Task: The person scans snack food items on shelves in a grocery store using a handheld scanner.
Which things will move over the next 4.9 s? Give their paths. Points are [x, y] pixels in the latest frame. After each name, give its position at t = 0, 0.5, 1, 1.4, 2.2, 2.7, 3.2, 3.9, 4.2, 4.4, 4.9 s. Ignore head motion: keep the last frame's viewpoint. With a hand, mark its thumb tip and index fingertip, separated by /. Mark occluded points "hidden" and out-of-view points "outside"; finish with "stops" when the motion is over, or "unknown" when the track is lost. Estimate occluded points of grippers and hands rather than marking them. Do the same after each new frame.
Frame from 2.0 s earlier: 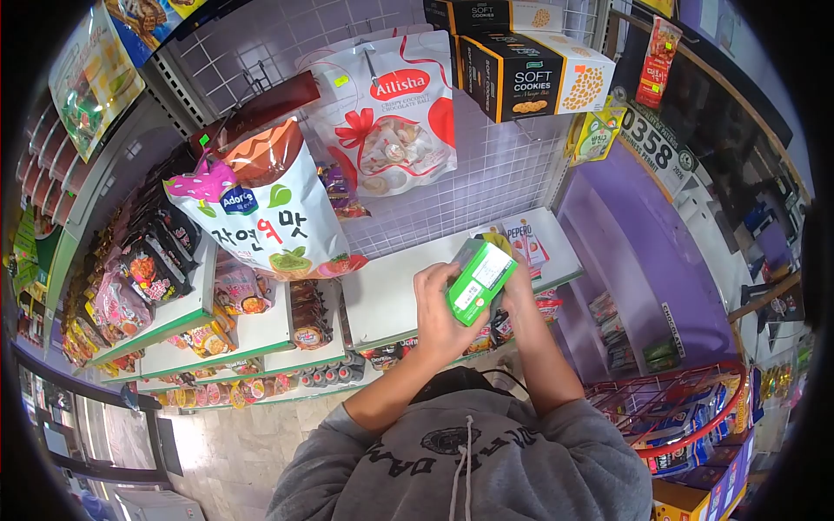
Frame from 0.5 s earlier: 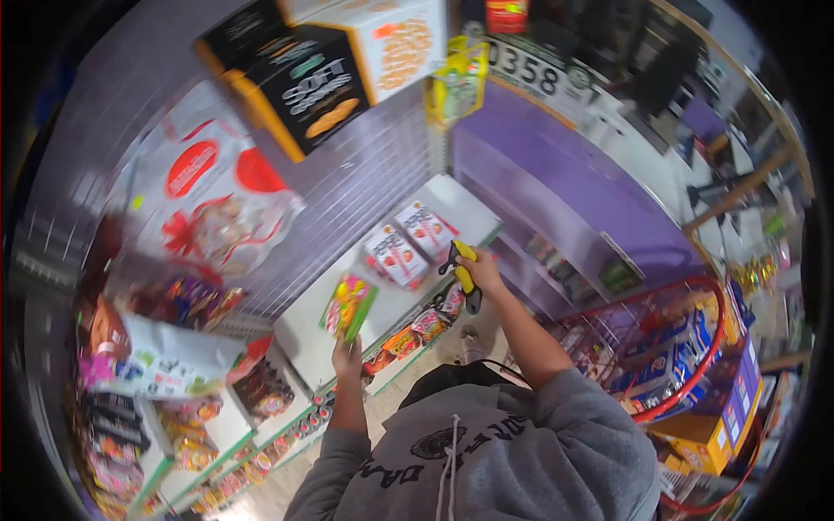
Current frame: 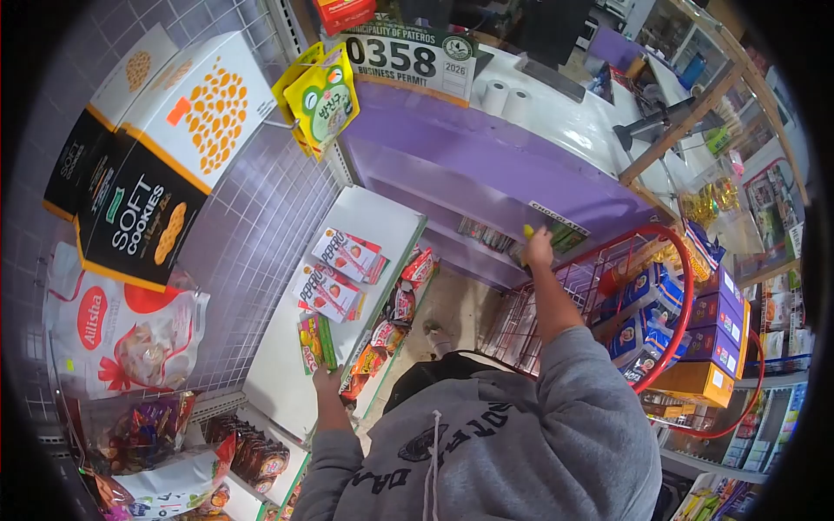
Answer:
yellow and gray cleaning cloth: [529, 234] [499, 230] [461, 224] [320, 370] [245, 464] [258, 364] [272, 340] [439, 286] [508, 258] [551, 230] [516, 240]
green and pink snack box: [566, 237] [515, 230] [451, 222] [289, 378] [253, 404] [264, 375] [242, 335] [317, 354] stops
left hand: [341, 368]/[328, 367] [312, 387]/[309, 385] [324, 362]/[302, 352] [341, 382]/[267, 369] [241, 431]/[244, 406] [227, 411]/[236, 386] [242, 394]/[226, 372] [314, 371]/[311, 368] [336, 367]/[322, 362] [324, 370]/[308, 368] [297, 376]/[278, 369]
right hand: [533, 239]/[536, 236] [545, 224]/[550, 227] [455, 228]/[470, 214] [303, 372]/[287, 344] [264, 466]/[230, 458] [253, 388]/[247, 349] [261, 344]/[256, 327] [431, 277]/[431, 274] [505, 260]/[516, 248] [551, 237]/[559, 232] [558, 226]/[568, 231]

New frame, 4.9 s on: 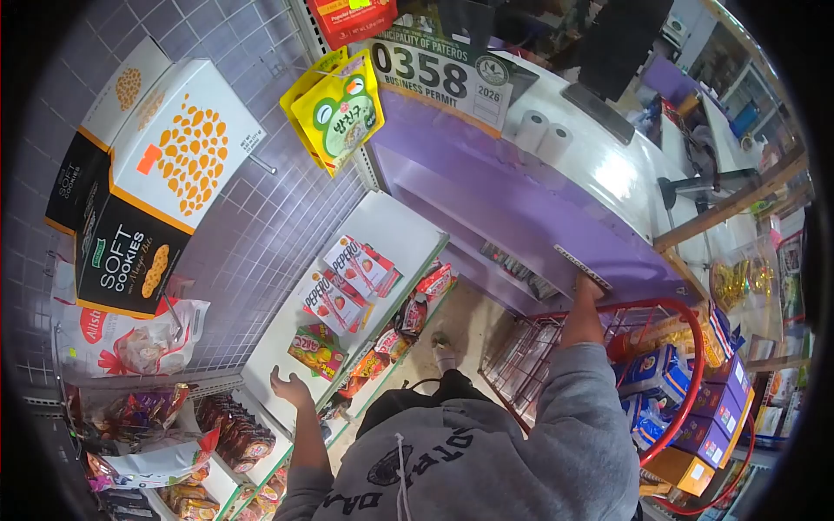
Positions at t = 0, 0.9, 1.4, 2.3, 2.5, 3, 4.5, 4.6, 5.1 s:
yellow and gray cleaning cloth: [531, 288] [315, 341] [254, 444] [339, 393] [402, 351] [569, 272] [415, 202] [443, 209] [543, 262]
green and pink snack box: hidden [325, 334] [292, 355] [290, 375] [305, 362] [311, 353] stops
left hand: [291, 377]/[274, 367] [298, 422]/[281, 374] [293, 454]/[266, 411] [281, 402]/[271, 386] [295, 380]/[291, 368] [306, 373]/[283, 374] [341, 371]/[338, 359] [342, 374]/[340, 363] [360, 372]/[362, 367]
right hand: [582, 268]/[592, 273] [302, 365]/[303, 321] [278, 441]/[250, 425] [345, 395]/[338, 373] [407, 351]/[402, 336] [562, 273]/[576, 272] [425, 201]/[419, 194] [455, 208]/[450, 199] [523, 246]/[532, 241]

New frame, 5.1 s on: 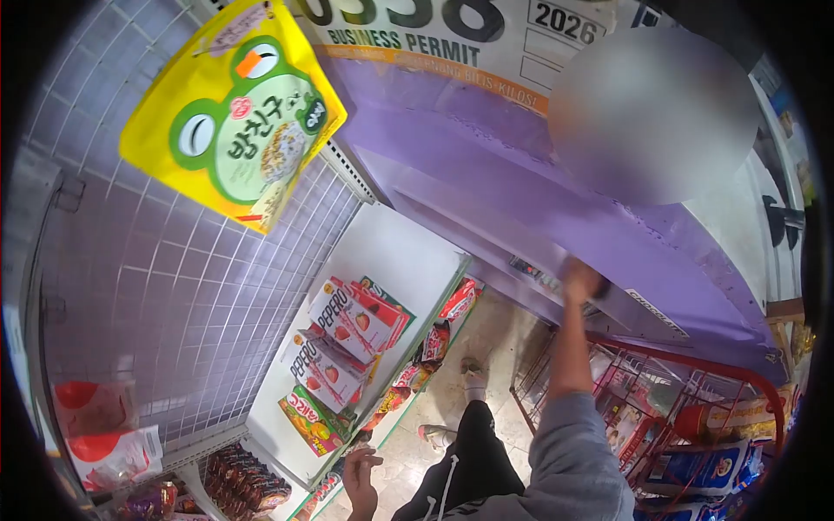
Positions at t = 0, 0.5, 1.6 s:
yellow and gray cleaning cloth: [593, 283] [478, 223] [431, 258]
left hand: [366, 461]/[368, 453] [378, 454]/[382, 447] [374, 486]/[379, 478]
right hand: [568, 262]/[578, 254] [480, 240]/[477, 217] [442, 276]/[440, 263]

